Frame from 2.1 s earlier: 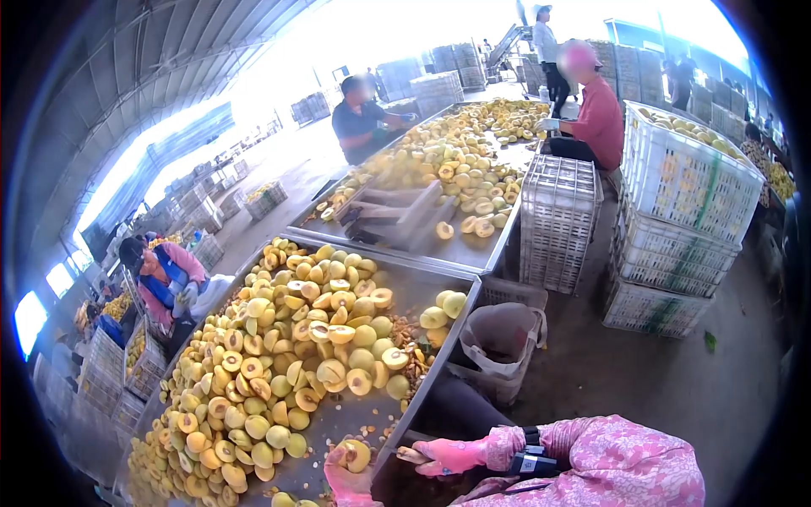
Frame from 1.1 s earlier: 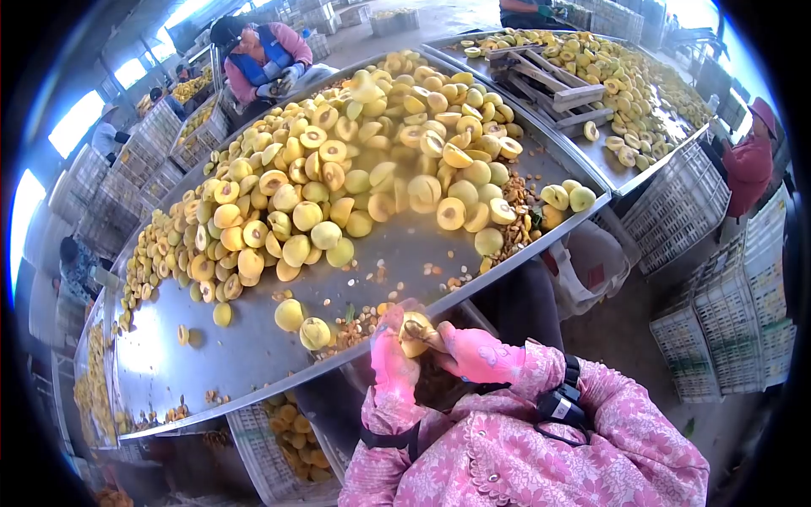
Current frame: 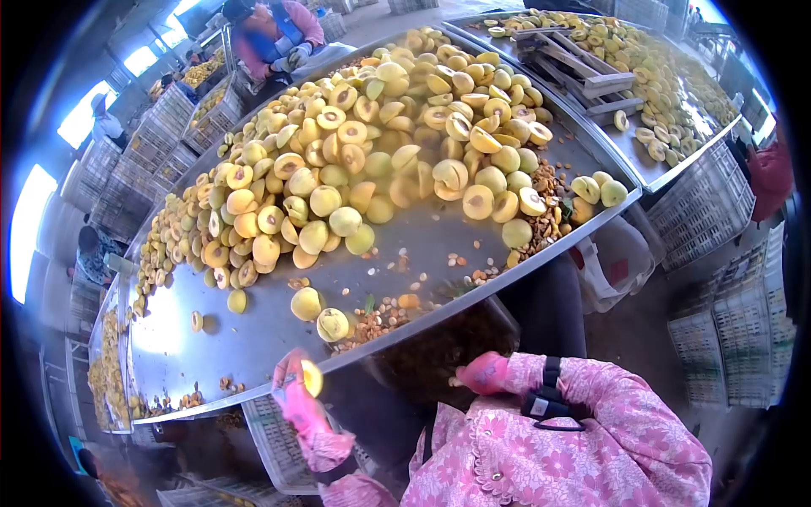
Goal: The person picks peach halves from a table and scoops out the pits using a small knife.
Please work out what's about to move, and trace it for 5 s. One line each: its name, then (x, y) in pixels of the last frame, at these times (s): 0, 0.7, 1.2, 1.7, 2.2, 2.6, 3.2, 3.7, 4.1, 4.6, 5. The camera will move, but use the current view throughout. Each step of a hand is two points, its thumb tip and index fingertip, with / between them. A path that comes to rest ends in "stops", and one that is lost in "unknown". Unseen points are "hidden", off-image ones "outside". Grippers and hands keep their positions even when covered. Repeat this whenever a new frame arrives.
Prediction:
small pitting knife: (456, 379) (458, 344) (433, 307) (448, 290) (446, 330) (445, 332) (438, 331) (433, 343) (426, 355) (430, 363) (421, 369)
yellow peach half: (345, 221) (349, 218) (398, 294) (419, 310) (408, 319) (421, 332) (418, 338) (416, 339) (409, 342) (414, 356) (408, 347)
left hand: (302, 354)/(297, 346) (361, 216)/(352, 212) (368, 276)/(398, 265) (415, 315)/(418, 289) (389, 311)/(400, 294) (401, 325)/(407, 301) (404, 332)/(403, 307) (411, 324)/(404, 316) (405, 330)/(398, 321) (411, 341)/(415, 332) (397, 340)/(398, 320)
right hand: (451, 377)/(460, 384) (472, 358)/(480, 355) (449, 328)/(443, 317) (451, 293)/(448, 301) (453, 352)/(448, 349) (452, 354)/(458, 345) (453, 356)/(444, 330) (439, 345)/(437, 357) (431, 364)/(435, 371) (442, 385)/(451, 385) (426, 385)/(436, 389)

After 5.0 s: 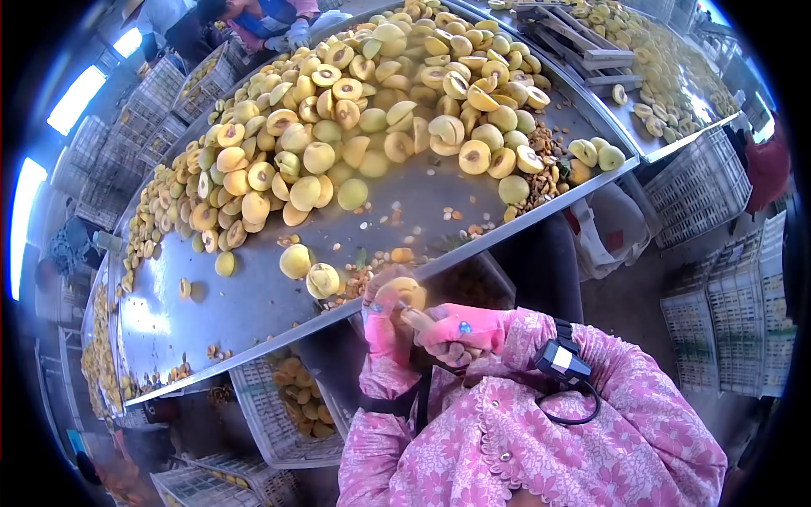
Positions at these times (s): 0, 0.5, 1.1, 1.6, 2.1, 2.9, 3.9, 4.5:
small pitting knife: (417, 319) (448, 337) (453, 312) (412, 297) (417, 305) (417, 324) (444, 322) (420, 281)
yellow peach half: (403, 299) (275, 361) hidden hidden hidden hidden hidden hidden
yellow peach half: (297, 261) (297, 261) (290, 254) (372, 293) (391, 300) (404, 310) hidden hidden
yellow peach half: (305, 193) (305, 193) (305, 193) (305, 193) (305, 193) (305, 193) (307, 186) (349, 264)
left hand: (392, 290)/(392, 269) (265, 347)/(253, 338) (288, 253)/(292, 239) (342, 279)/(363, 258) (367, 283)/(383, 265) (396, 290)/(406, 281) (317, 193)/(301, 169) (321, 250)/(350, 236)
right hand: (423, 338)/(433, 342) (442, 346)/(443, 336) (454, 325)/(459, 315) (422, 320)/(421, 306) (426, 325)/(433, 303) (431, 345)/(443, 346) (452, 327)/(461, 332) (430, 302)/(430, 286)

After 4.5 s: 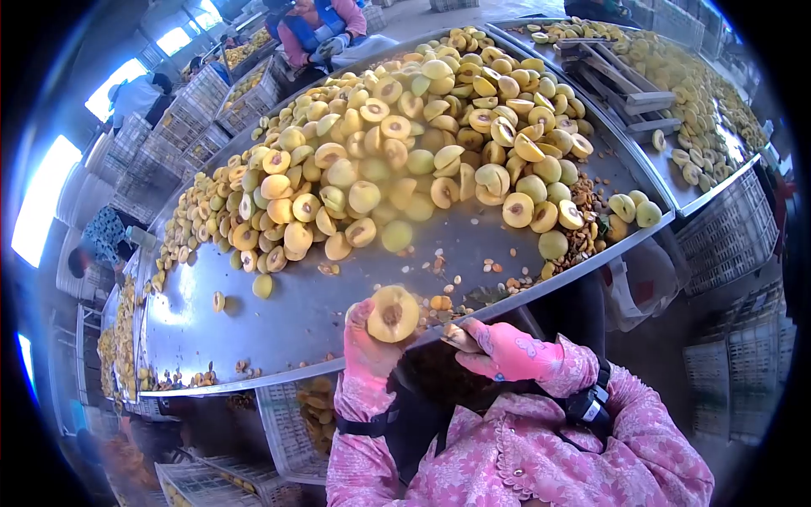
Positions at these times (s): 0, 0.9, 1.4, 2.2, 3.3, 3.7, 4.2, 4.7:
small pitting knife: (457, 337) (448, 343) (441, 340) (437, 348) (436, 367) (450, 368) (441, 376) (435, 378)
yellow peach half: (392, 314) (423, 348) (418, 342) (419, 342) (419, 349) (432, 353) (428, 358) (420, 358)
left hand: (367, 302)/(395, 287) (404, 329)/(418, 312) (399, 331)/(408, 307) (414, 326)/(404, 313) (421, 336)/(418, 320) (432, 341)/(433, 323) (426, 346)/(430, 327) (422, 345)/(426, 326)
right hand: (465, 358)/(466, 342) (462, 363)/(465, 351) (461, 364)/(457, 347) (443, 359)/(447, 363) (452, 386)/(451, 383) (459, 387)/(465, 388) (441, 393)/(450, 393) (440, 394)/(448, 393)

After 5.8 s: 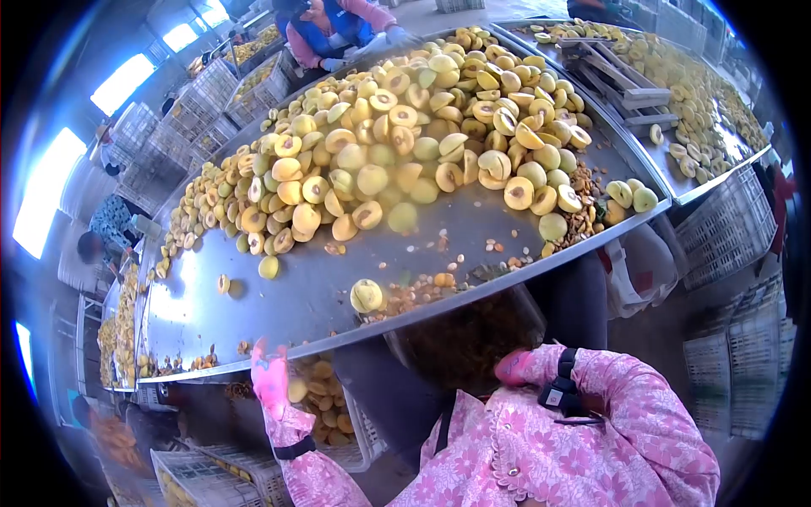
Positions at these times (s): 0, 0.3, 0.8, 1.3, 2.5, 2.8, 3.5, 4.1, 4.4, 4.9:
small pitting knife: (485, 364) (492, 366) (490, 316) (479, 326) (475, 340) (471, 342) (460, 344) (449, 345) (447, 342) (447, 351)
yellow peach half: (367, 215) (367, 215) (372, 236) (437, 312) (450, 337) (446, 339) (448, 341) (439, 342) stops
left hand: (277, 346)/(264, 334) (339, 224)/(337, 214) (378, 240)/(370, 223) (458, 317)/(439, 292) (427, 329)/(446, 312) (426, 327)/(441, 311) (440, 324)/(436, 315) (432, 326)/(425, 317) stops
right hand: (501, 378)/(505, 373) (498, 372)/(499, 371) (501, 332)/(493, 332) (487, 350)/(477, 344) (476, 360)/(475, 346) (476, 358)/(484, 351) (466, 346)/(469, 356) (459, 345)/(459, 357) (453, 339)/(456, 355) (456, 371)/(457, 372)

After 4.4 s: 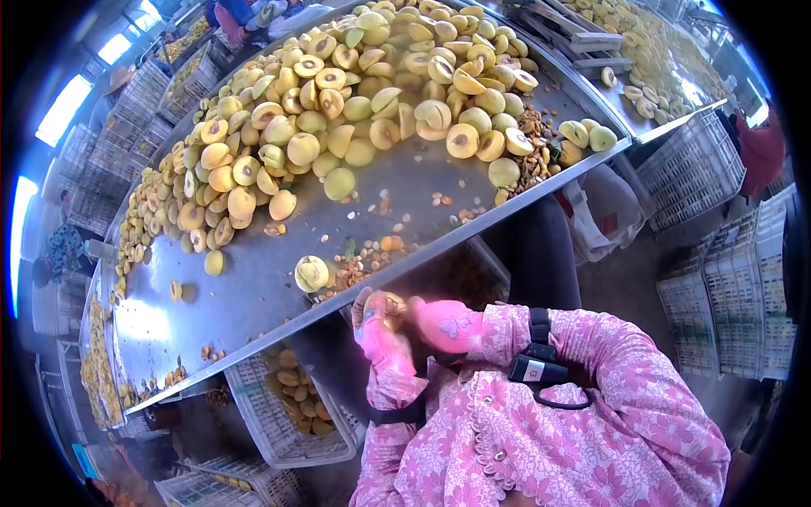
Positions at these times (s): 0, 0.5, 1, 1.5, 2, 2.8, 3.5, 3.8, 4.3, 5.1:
small pitting knife: (404, 311) (405, 321) (409, 328) (411, 330) (417, 316) (425, 299) (406, 279) (404, 276) (401, 282) (396, 298)
yellow peach half: (390, 309) (390, 312) (397, 318) (395, 308) (269, 378) hidden hidden hidden hidden hidden
yellow peach half: (283, 204) (283, 204) (283, 204) (283, 204) (283, 204) (279, 225) (371, 283) (379, 281) (376, 282) (375, 290)
left hand: (379, 296)/(370, 286) (380, 300)/(373, 289) (390, 302)/(390, 291) (379, 301)/(381, 282) (236, 339)/(221, 328) (264, 216)/(287, 206) (333, 266)/(368, 245) (351, 262)/(375, 245) (378, 265)/(379, 255) (373, 275)/(367, 265)
right hand: (410, 306)/(418, 323) (419, 342)/(420, 342) (422, 345)/(433, 347) (420, 348)/(428, 349) (464, 344)/(463, 342) (439, 309)/(445, 306) (418, 297)/(425, 276) (423, 296)/(427, 276) (422, 300)/(419, 282) (402, 302)/(404, 311)

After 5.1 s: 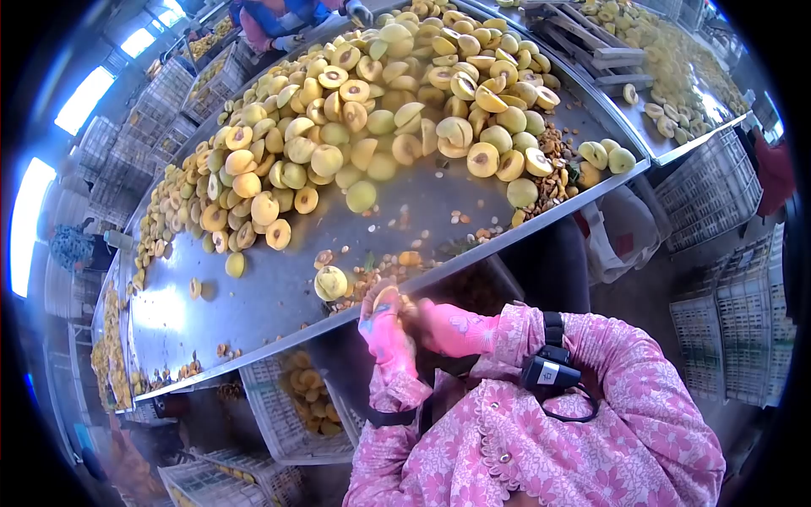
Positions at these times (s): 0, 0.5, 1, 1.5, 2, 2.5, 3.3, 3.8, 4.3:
small pitting knife: (411, 312) (428, 327) (427, 340) (457, 328) (465, 319) (449, 287) (439, 301) (448, 312) (459, 333)
yellow peach half: (390, 304) (409, 326) (413, 329) (328, 340) hidden hidden hidden hidden hidden
greenish-yellow peach half: (361, 195) (361, 195) (361, 195) (361, 195) (363, 192) (377, 256) (422, 298) (432, 299) (357, 327)
left hand: (390, 290)/(384, 280) (404, 306)/(414, 299) (413, 314)/(424, 308) (339, 328)/(332, 321) (366, 190)/(350, 174) (346, 228)/(382, 227) (396, 277)/(411, 273) (417, 275)/(433, 279) (358, 312)/(347, 302)
right hand: (416, 317)/(418, 325) (448, 346)/(451, 345) (439, 358)/(444, 358) (466, 346)/(463, 343) (468, 332)/(476, 330) (457, 301)/(463, 301) (463, 319)/(459, 296) (459, 332)/(461, 326) (475, 343)/(475, 345)

